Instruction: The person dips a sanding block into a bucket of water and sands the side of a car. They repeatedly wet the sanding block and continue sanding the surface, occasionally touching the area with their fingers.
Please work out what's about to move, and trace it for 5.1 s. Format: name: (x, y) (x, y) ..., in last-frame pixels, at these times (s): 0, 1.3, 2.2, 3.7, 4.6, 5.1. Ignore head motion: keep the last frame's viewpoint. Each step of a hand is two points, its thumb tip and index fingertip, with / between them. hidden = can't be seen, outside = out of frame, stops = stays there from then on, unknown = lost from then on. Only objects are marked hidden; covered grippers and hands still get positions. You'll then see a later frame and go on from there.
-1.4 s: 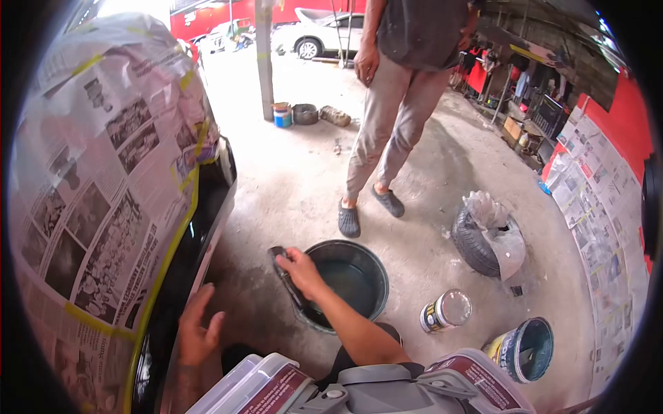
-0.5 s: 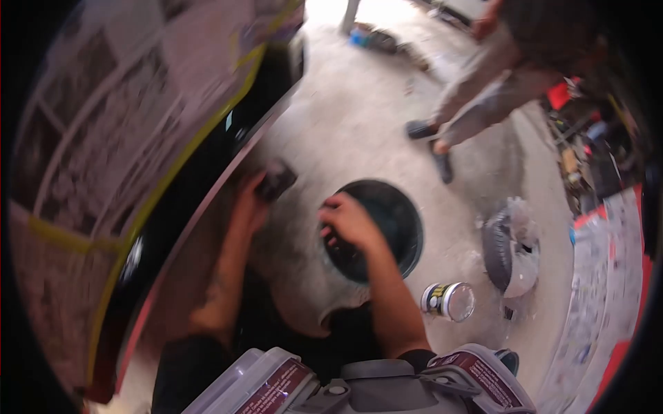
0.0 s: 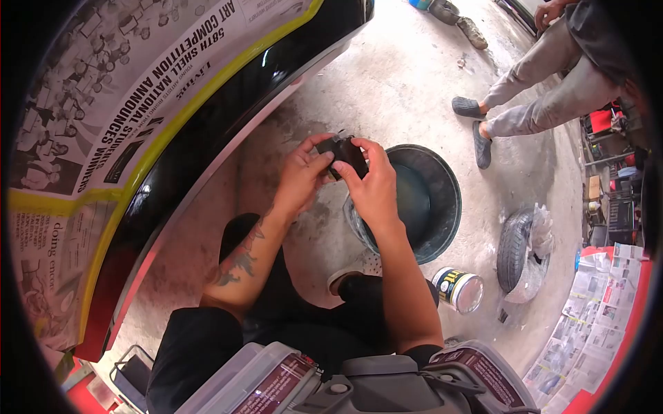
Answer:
black sanding block with sandpaper: (345, 157) (408, 190) (345, 120) (313, 108) (315, 105) (317, 105)
left hand: (330, 154)/(331, 136) (243, 170)/(242, 134) (203, 209)/(209, 174) (193, 212)/(199, 183) stops
right hand: (338, 165)/(355, 142) (409, 168)/(404, 163) (348, 97)/(350, 94) (304, 89)/(313, 80) (299, 92)/(309, 83) (304, 89)/(314, 81)

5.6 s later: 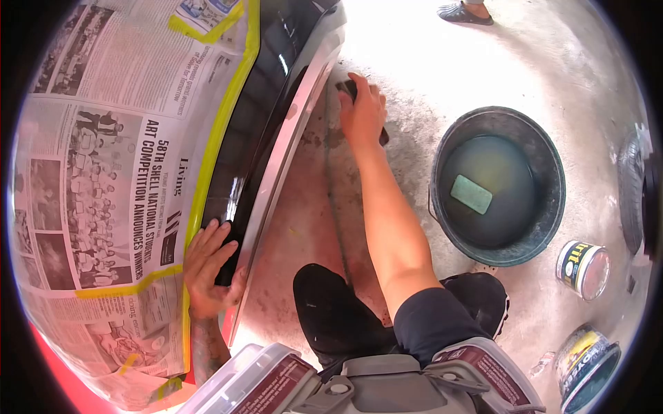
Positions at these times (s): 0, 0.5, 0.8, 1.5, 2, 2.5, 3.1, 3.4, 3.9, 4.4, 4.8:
black sanding block with sandpaper: (365, 113) (349, 139) (342, 110) (345, 113) (346, 117) (351, 103) (348, 105) (350, 106) (345, 115) (353, 128) (367, 148)
right hand: (342, 100)/(351, 76) (323, 133)/(315, 95) (329, 115)/(349, 91) (324, 105)/(330, 85) (322, 114)/(324, 92) (331, 97)/(335, 75) (327, 104)/(329, 82) (326, 103)/(331, 81) (323, 107)/(329, 86) (327, 123)/(322, 84) (340, 143)/(339, 106)

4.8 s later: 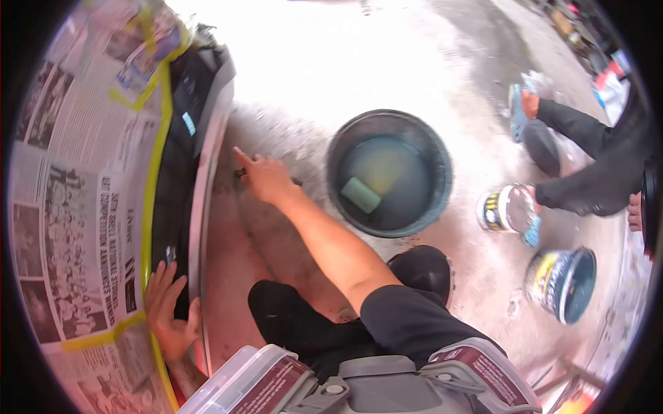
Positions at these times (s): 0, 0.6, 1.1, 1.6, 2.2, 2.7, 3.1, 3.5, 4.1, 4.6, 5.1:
black sanding block with sandpaper: (267, 178) (358, 158) (299, 191) (278, 164) (298, 184) (396, 167) (381, 159) (245, 158) (245, 165) (238, 159) (241, 164)
left hand: (190, 299)/(181, 280) (179, 296)/(160, 275) (264, 190)/(262, 170) (278, 177)/(273, 146) (272, 177)/(257, 147) (189, 300)/(182, 273) (198, 305)/(182, 276) (202, 309)/(185, 280) (202, 307)/(188, 282) stops
right hand: (245, 179)/(238, 149) (340, 152)/(346, 118) (282, 182)/(295, 161) (281, 197)/(277, 153) (276, 175)/(278, 158) (385, 162)/(387, 165) (381, 159)/(379, 156) (243, 164)/(223, 126) (241, 170)/(242, 138) (227, 159)/(229, 141) (227, 165)/(226, 147)

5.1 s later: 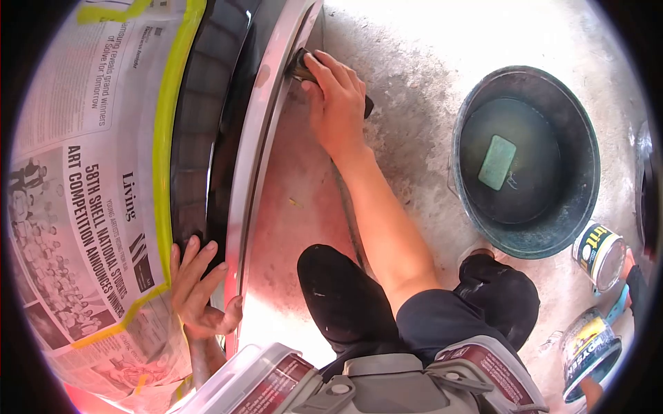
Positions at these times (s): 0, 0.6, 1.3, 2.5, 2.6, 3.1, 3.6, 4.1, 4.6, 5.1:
black sanding block with sandpaper: (331, 85) (335, 83) (336, 76) (333, 74) (341, 57) (333, 81) (335, 67) (335, 69) (343, 90) (328, 74)
right hand: (310, 83)/(310, 57) (313, 79)/(314, 54) (313, 72)/(313, 47) (312, 65)/(316, 42) (314, 56)/(319, 33) (312, 71)/(313, 47) (309, 68)/(309, 44) (310, 61)/(313, 35) (316, 82)/(304, 45) (317, 83)/(334, 55)

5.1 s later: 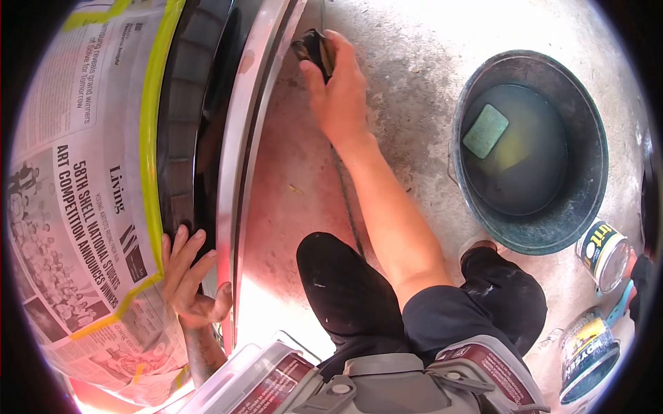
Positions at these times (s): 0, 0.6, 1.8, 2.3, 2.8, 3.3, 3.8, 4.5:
black sanding block with sandpaper: (319, 57) (315, 39) (302, 51) (287, 81) (300, 45) (304, 50) (303, 55) (331, 50)
right hand: (308, 66)/(325, 37) (299, 47)/(309, 21) (298, 41)/(311, 22) (295, 55)/(300, 42) (301, 32)/(310, 21) (299, 53)/(310, 31) (296, 58)/(306, 35) (302, 53)/(298, 27)

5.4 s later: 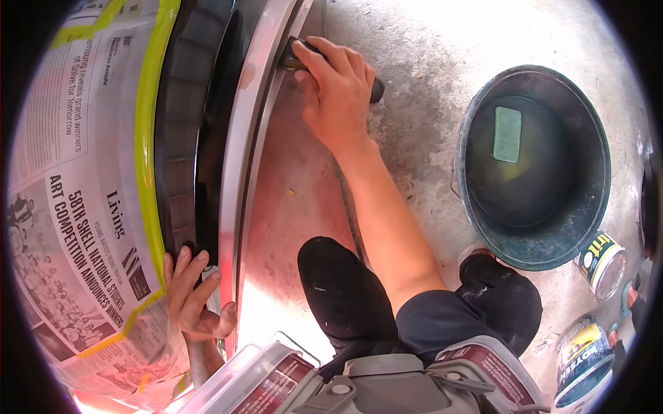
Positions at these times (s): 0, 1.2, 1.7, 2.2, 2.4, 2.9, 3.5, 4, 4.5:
black sanding block with sandpaper: (333, 72) (339, 50) (323, 75) (308, 54) (303, 62) (304, 60) (344, 68) (338, 101) (337, 63)
right hand: (309, 65)/(301, 40) (309, 49)/(306, 23) (303, 69)/(305, 41) (297, 63)/(308, 36) (297, 63)/(309, 41) (295, 62)/(312, 38) (316, 72)/(303, 19) (312, 108)/(287, 55) (314, 69)/(321, 41)

